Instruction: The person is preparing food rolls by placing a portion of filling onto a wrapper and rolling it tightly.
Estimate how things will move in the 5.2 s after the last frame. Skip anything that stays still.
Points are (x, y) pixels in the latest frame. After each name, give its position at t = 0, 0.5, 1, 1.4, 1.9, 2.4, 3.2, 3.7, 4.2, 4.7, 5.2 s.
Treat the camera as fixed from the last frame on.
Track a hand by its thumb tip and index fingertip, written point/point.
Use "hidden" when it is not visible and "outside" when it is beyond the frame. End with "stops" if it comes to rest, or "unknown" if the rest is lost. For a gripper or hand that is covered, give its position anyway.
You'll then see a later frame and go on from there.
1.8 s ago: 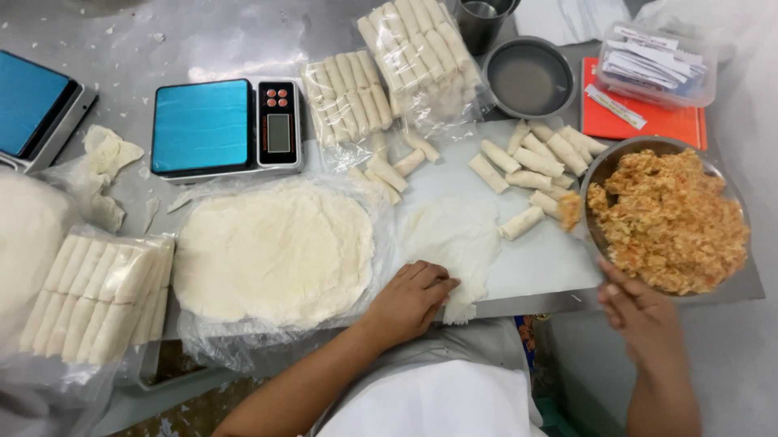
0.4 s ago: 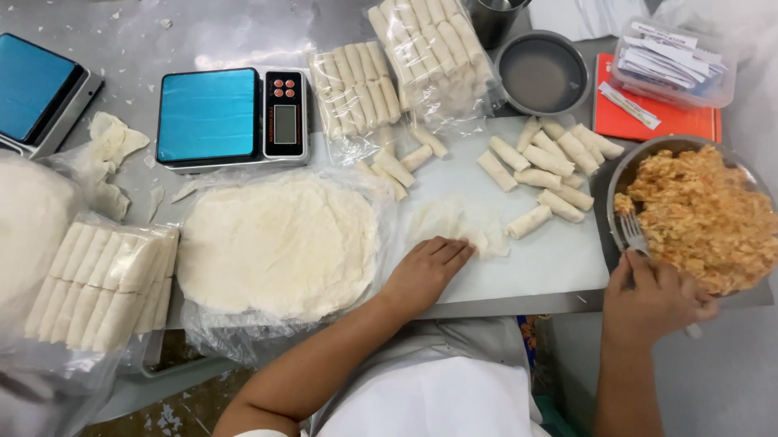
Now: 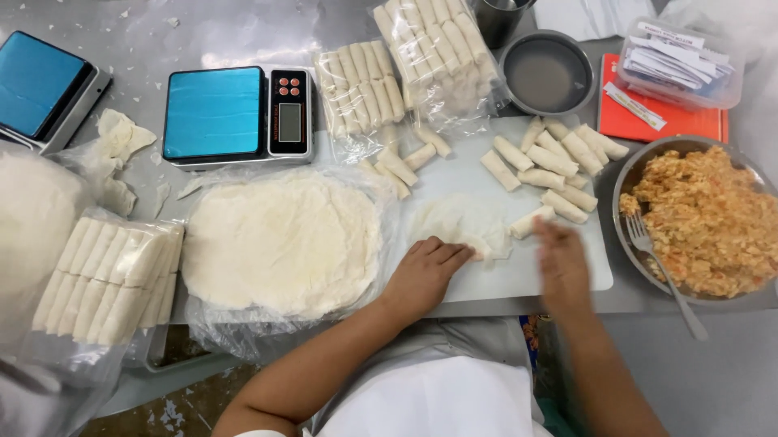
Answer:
spring roll wrapper: (461, 231) (466, 230) (458, 236) (460, 237) (463, 235) (457, 232) (459, 222) (460, 228) (461, 227) (563, 144) (563, 141)
left hand: (453, 265)/(469, 252) (445, 256)/(461, 239) (441, 268)/(451, 251) (458, 276)/(461, 245) (463, 284)/(464, 244) (468, 288)/(464, 247) (439, 239)/(451, 227) (440, 232)/(452, 225) (437, 232)/(450, 209) (315, 266)/(320, 263) (310, 251)/(314, 249)
right hand: (545, 249)/(536, 223) (485, 244)/(504, 255) (455, 268)/(456, 245) (500, 179)/(503, 184) (466, 241)/(460, 198) (448, 245)/(445, 207) (471, 239)/(464, 228) (469, 236)/(471, 226) (468, 246)/(461, 212) (527, 159)/(556, 125) (354, 267)/(345, 251)

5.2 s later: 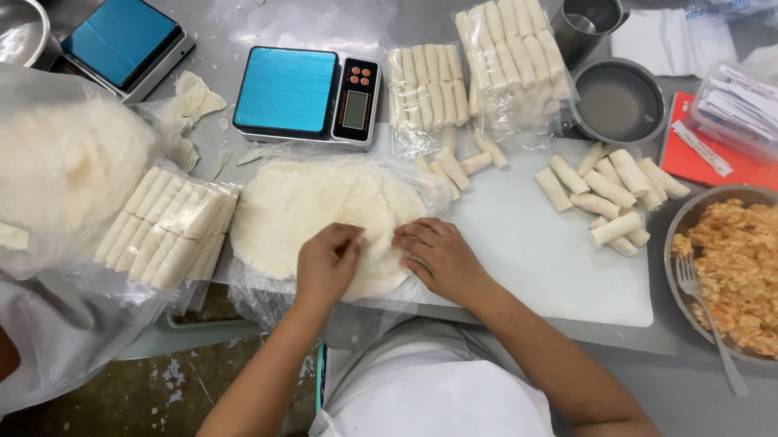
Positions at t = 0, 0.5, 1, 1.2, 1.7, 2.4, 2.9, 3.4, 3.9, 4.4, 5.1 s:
metal fork: (708, 318) (708, 318) (708, 318) (708, 318) (708, 318) (691, 308) (709, 296) (596, 283) (698, 281) (699, 294) (699, 294)
spring roll wrapper: (334, 226) (343, 231) (143, 160) (398, 246) (520, 252) (518, 266) (518, 266) (515, 261) (534, 243) (526, 242) (514, 236)
portion of orange filling: hidden hidden hidden hidden hidden hidden (685, 251) (569, 253) (525, 253) (530, 258) hidden
left hand: (362, 238)/(364, 237) (358, 240)/(360, 234) (124, 178)/(121, 168) (393, 217)/(409, 208) (466, 269)/(485, 264) (518, 298)/(521, 243) (517, 291)/(523, 248) (490, 304)/(495, 300) (483, 238)/(524, 217) (501, 257)/(516, 254) (496, 269)/(507, 256)
right hand: (401, 261)/(393, 244) (382, 253)/(374, 248) (385, 260)/(379, 242) (417, 259)/(419, 215) (549, 299)/(545, 294) (687, 328)/(693, 323) (713, 330)/(710, 301) (601, 304)/(598, 287) (706, 316)/(712, 282) (551, 263)/(559, 247) (508, 279)/(502, 256)

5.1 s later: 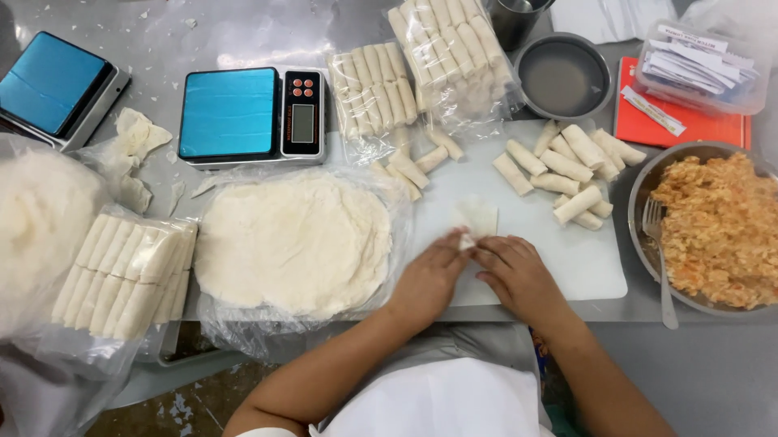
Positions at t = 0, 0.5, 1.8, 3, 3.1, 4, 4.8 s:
spring roll wrapper: (477, 227) (477, 227) (478, 223) (445, 228) (430, 162) (418, 153) (418, 153)
spring roll wrapper: hidden hidden hidden (291, 240) (293, 242) (236, 239) (424, 253)
left hand: (462, 263)/(472, 248) (471, 276)/(479, 243) (455, 241)/(471, 222) (360, 258)/(344, 232) (343, 254)/(342, 246) (192, 220)/(198, 218) (341, 248)/(384, 247)
right hand: (478, 270)/(468, 248) (530, 145)/(538, 115) (486, 239)/(485, 219) (437, 241)/(439, 225) (411, 210)/(414, 169) (360, 245)/(367, 249) (458, 233)/(479, 180)

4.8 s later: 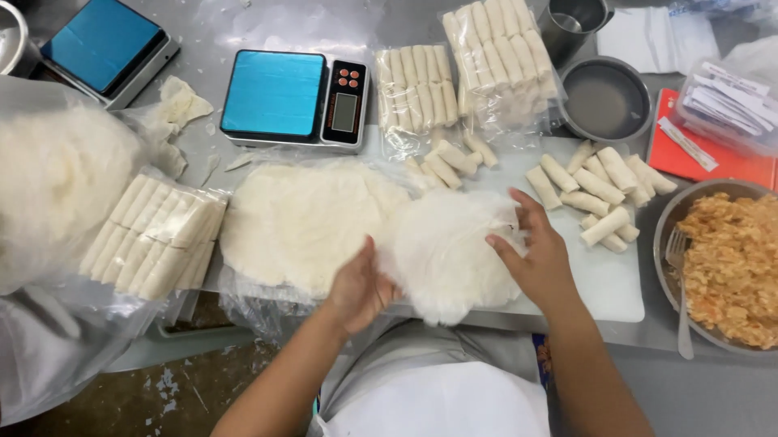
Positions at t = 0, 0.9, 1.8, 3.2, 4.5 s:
metal fork: (682, 288) (682, 288) (682, 288) (715, 319) (700, 298)
spring roll wrapper: (452, 255) (456, 271) (513, 280) (512, 257) (522, 238)
left hand: (368, 241)/(409, 245) (413, 271)/(417, 267) (477, 240)/(478, 235) (502, 272)/(512, 254) (495, 241)/(498, 239)
right hand: (490, 239)/(517, 190) (492, 253)/(503, 259) (562, 246)/(567, 224) (732, 371)/(719, 337) (704, 318)/(690, 335)

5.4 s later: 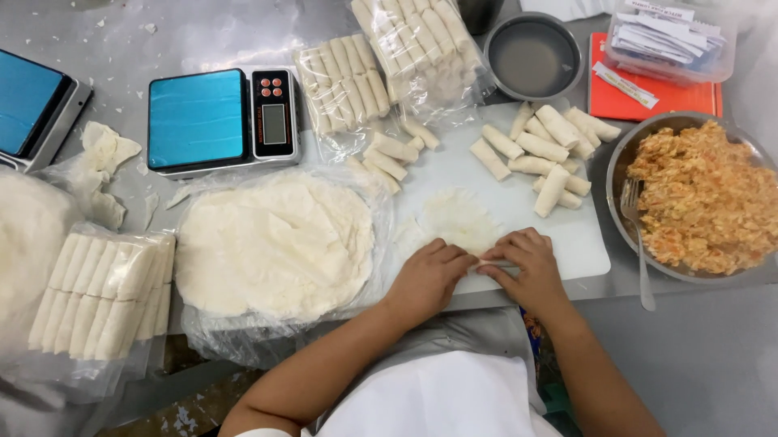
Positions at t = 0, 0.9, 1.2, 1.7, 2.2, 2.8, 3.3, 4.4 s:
spring roll wrapper: (459, 233) (460, 223) (459, 222) (459, 216) (460, 221) (460, 217) (466, 226) (540, 215)
left hand: (465, 269)/(474, 262) (447, 269)/(458, 254) (459, 278)/(465, 233) (462, 276)/(464, 233) (440, 243)/(452, 234) (443, 222)/(449, 213) (450, 224)/(455, 223) (333, 235)/(336, 224)
right hand: (479, 267)/(485, 259) (470, 263)/(468, 249) (504, 109)/(532, 69) (459, 232)/(455, 182) (467, 245)/(473, 235) (472, 220)/(471, 212) (474, 229)/(471, 221) (399, 306)/(412, 209)

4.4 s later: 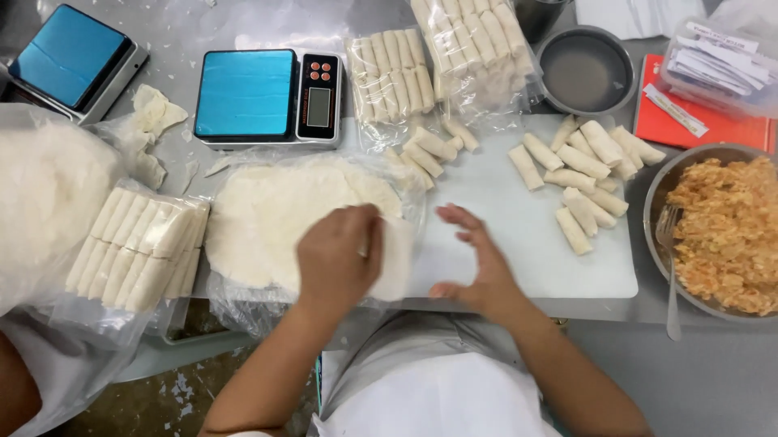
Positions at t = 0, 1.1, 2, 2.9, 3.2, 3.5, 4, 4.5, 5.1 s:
metal fork: (671, 267) (686, 274) (698, 271) (525, 266) (676, 273) (724, 309) (645, 284) (699, 268) (692, 272)
spring roll wrapper: (387, 255) (505, 249) (507, 248) (490, 249) (489, 247) (489, 246) (489, 248) (509, 223) (505, 228)
portion of orange filling: hidden hidden (684, 222) (497, 242) (508, 239) (508, 239) (508, 239) (508, 239) hidden
left hand: (373, 222)/(379, 211) (497, 248)/(500, 206) (493, 259)/(505, 209) (468, 291)/(470, 282) (468, 287)/(472, 282) (468, 285)/(472, 281) (469, 285)/(472, 282) (473, 208)/(485, 200) (479, 256)/(503, 243)
right hand: (429, 300)/(451, 207) (684, 302)/(687, 287) (703, 313)/(699, 280) (547, 278)/(532, 273) (711, 308)/(686, 279) (756, 362)/(742, 326) (676, 315)/(659, 294) (716, 314)/(698, 276) (598, 259)/(646, 243)

